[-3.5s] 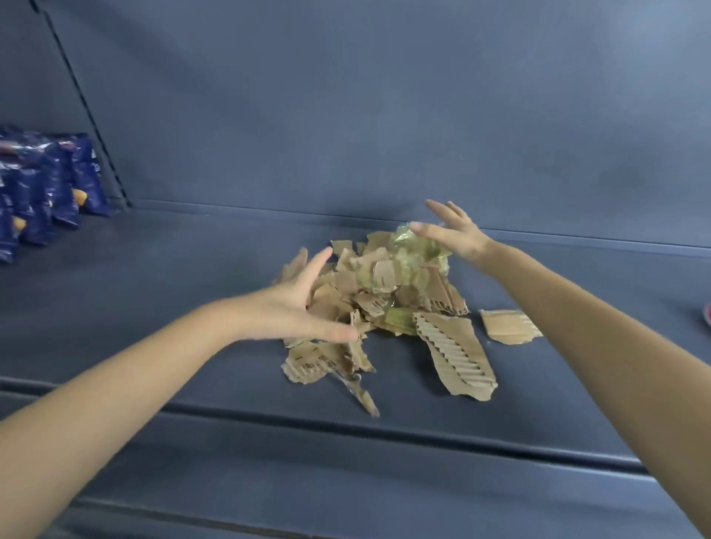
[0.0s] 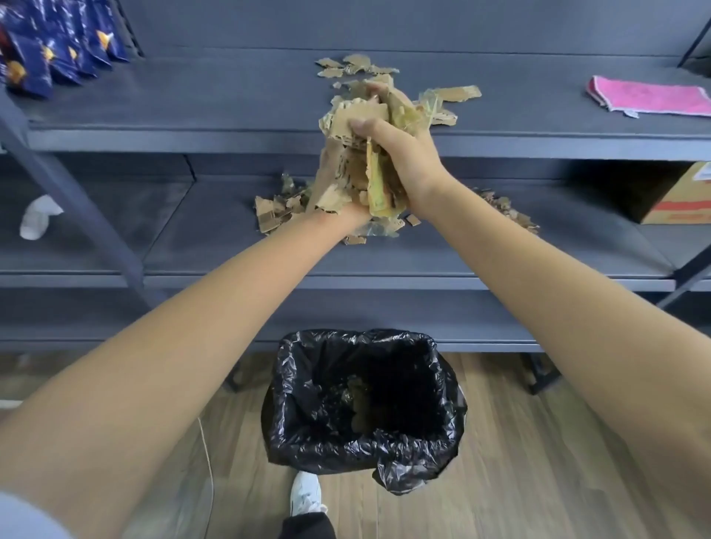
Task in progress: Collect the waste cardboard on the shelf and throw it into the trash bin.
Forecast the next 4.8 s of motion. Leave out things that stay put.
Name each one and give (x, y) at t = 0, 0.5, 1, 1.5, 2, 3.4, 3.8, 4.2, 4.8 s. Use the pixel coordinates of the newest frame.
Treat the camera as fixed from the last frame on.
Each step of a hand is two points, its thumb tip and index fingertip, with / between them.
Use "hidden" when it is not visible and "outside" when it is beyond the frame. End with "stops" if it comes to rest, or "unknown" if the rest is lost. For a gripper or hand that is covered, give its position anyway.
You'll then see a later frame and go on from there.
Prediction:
bunch of cardboard scraps with yellow tape: (370, 153) (366, 294) (363, 354) (362, 370) (368, 377) hidden hidden hidden hidden
bunch of corrugated cardboard pieces: (440, 114) (440, 114) (440, 114) (440, 114) (440, 114) (440, 114) (401, 108) (394, 103) (389, 123)
bunch of small brown cardboard scraps: (355, 67) (355, 67) (355, 67) (355, 67) (355, 67) (355, 67) (355, 67) (355, 67) (341, 64)
right hand: (343, 129)/(348, 93) (345, 279)/(351, 249) (352, 340)/(365, 333) (369, 364)/(382, 339) (367, 369)/(387, 358) (418, 101)/(444, 81) (422, 83)/(453, 69) (410, 80)/(415, 92) (351, 48)/(351, 50)

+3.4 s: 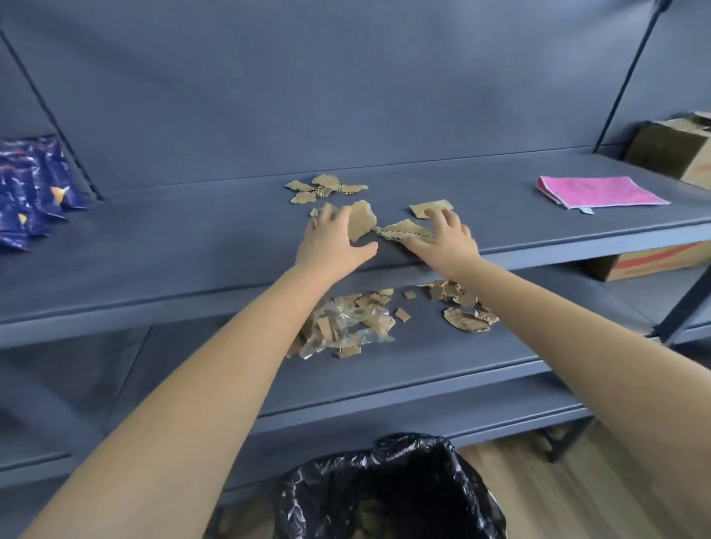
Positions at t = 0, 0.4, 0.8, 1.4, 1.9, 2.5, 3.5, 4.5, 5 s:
bunch of corrugated cardboard pieces: (383, 227) (382, 230) (373, 226) (371, 245) (373, 246) (361, 241) (365, 243) (350, 234) (350, 233)
bunch of small brown cardboard scraps: (322, 188) (322, 188) (322, 188) (312, 188) (324, 201) (378, 204) (361, 216) (402, 221) (401, 219)
left hand: (374, 241)/(351, 206) (380, 240)/(346, 192) (389, 237)/(364, 191) (384, 234)/(371, 209) (383, 232)/(352, 198) (376, 226)/(335, 202) (380, 228)/(333, 203) (340, 210)/(329, 213) (338, 211)/(335, 211)
right hand: (405, 235)/(423, 209) (400, 210)/(424, 191) (386, 205)/(390, 211) (321, 178)/(319, 177) (316, 166)/(319, 182) (326, 175)/(327, 187) (339, 200)/(349, 201) (382, 212)/(399, 200) (381, 212)/(392, 195)

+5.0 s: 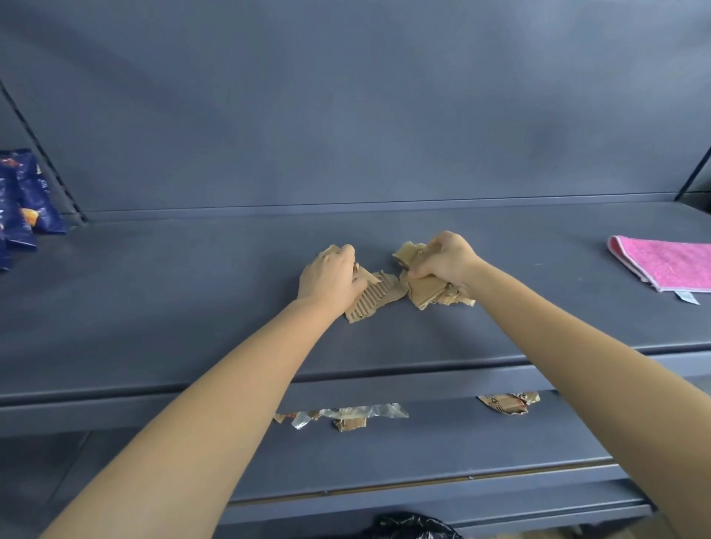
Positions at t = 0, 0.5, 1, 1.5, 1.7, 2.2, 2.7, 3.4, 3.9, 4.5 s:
bunch of corrugated cardboard pieces: (364, 289) (350, 274) (346, 272) (361, 274) (373, 278) (368, 277) (329, 279) (327, 275) (320, 303) (330, 296)
bunch of small brown cardboard scraps: (430, 280) (426, 281) (426, 281) (426, 281) (426, 281) (427, 280) (426, 279) (423, 285) (425, 291) (401, 310)
left hand: (351, 268)/(346, 267) (336, 252)/(330, 263) (359, 252)/(322, 252) (364, 255)/(349, 258) (399, 276)/(360, 266) (395, 283)/(347, 260) (348, 293)/(321, 281) (344, 292)/(308, 270) (335, 325)/(308, 302) (349, 317)/(305, 293)
right hand: (406, 275)/(422, 250) (406, 273)/(422, 251) (406, 274)/(423, 251) (406, 272)/(424, 253) (406, 271)/(425, 252) (407, 272)/(425, 252) (407, 272)/(424, 252) (405, 278)/(426, 259) (407, 281)/(425, 258) (379, 299)/(404, 272)

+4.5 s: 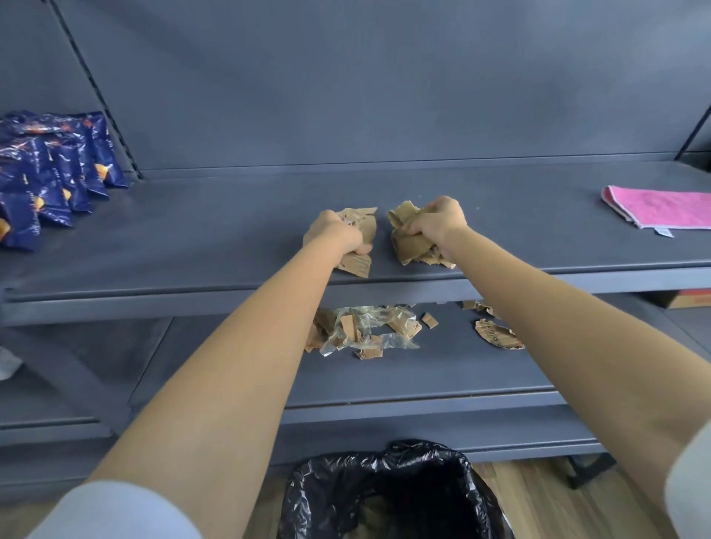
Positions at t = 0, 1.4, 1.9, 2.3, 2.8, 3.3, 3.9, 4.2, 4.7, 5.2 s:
bunch of corrugated cardboard pieces: (354, 239) (371, 397) (367, 472) (372, 496) outside outside outside outside hidden hidden
bunch of small brown cardboard scraps: (417, 238) (427, 463) (410, 521) (406, 531) outside outside outside outside hidden hidden
left hand: (374, 242)/(337, 227) (409, 446)/(362, 425) (392, 507)/(366, 492) (391, 520)/(365, 506) (376, 511)/(353, 507) (419, 474)/(409, 463) (408, 388)/(398, 375) (368, 364)/(356, 349) (340, 330)/(321, 315) (316, 316)/(289, 306)
right hand: (398, 229)/(419, 210) (410, 458)/(422, 436) (400, 514)/(404, 498) (397, 516)/(393, 502) (397, 520)/(387, 504) (430, 483)/(420, 482) (487, 400)/(480, 390) (480, 364)/(484, 353) (514, 320)/(534, 310) (510, 306)/(526, 297)

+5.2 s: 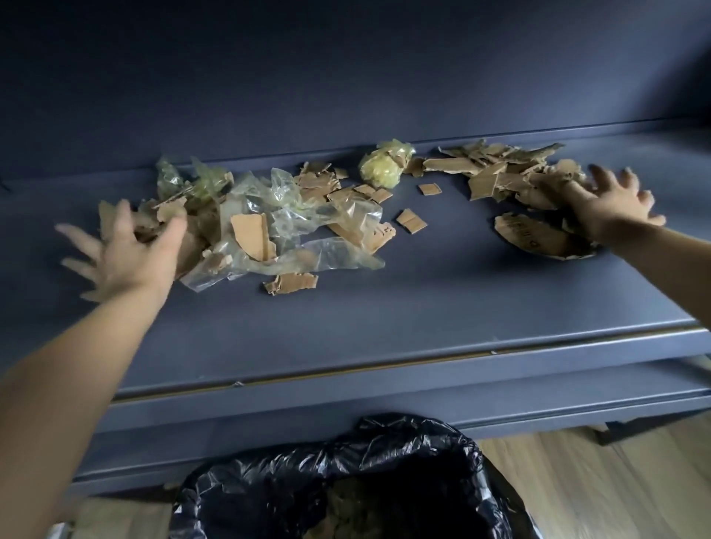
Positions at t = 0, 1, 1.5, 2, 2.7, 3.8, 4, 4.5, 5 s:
bunch of clear plastic and cardboard scraps: (272, 228) (343, 231) (357, 231) (384, 223) (392, 230) (373, 232) (372, 228) (375, 206) (359, 165)
rounded printed cardboard piece: (542, 237) (524, 238) (522, 239) (505, 247) hidden hidden (389, 310) stops
left hand: (183, 214)/(132, 199) (297, 246)/(268, 225) (309, 245)/(279, 223) (332, 240)/(307, 219) (243, 205)/(210, 190) (369, 202)/(349, 187) (362, 198)/(354, 188) (365, 184)/(379, 174) (355, 147)/(361, 137)
right hand: (560, 183)/(586, 168) (510, 206)/(533, 204) (509, 204)/(532, 199) (484, 209)/(500, 194) (469, 181)/(481, 167) (370, 202)/(373, 182) (365, 198)/(362, 194) (361, 180)/(360, 189) (350, 141)/(350, 161)

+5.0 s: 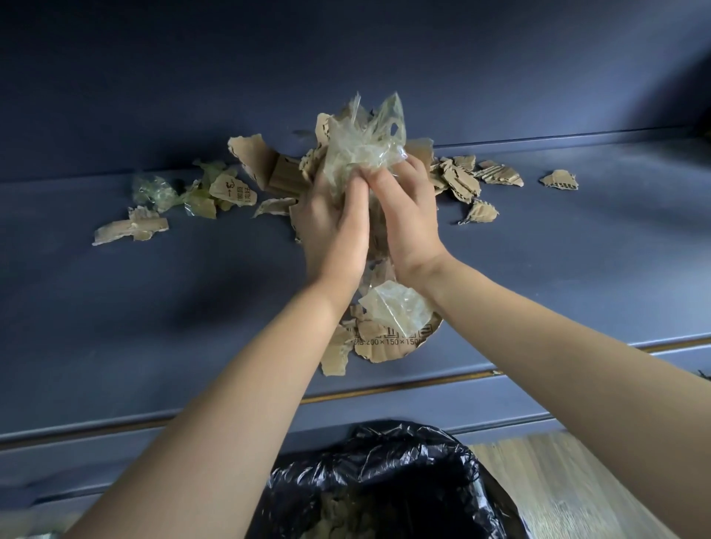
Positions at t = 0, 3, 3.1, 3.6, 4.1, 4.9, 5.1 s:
bunch of clear plastic and cardboard scraps: (361, 183) outside outside outside outside outside outside
rounded printed cardboard piece: (394, 333) (394, 333) (394, 333) (394, 333) (394, 333) (399, 319) (404, 319)
left hand: (361, 170)/(365, 156) outside/(298, 520) outside/(294, 508) outside/(327, 533) (333, 527)/(350, 515) (358, 327)/(358, 290) (362, 327)/(364, 296)
right hand: (356, 165)/(353, 182) outside/(347, 516) outside/(355, 507) outside/(343, 536) outside (372, 333)/(370, 307) (382, 332)/(375, 308)

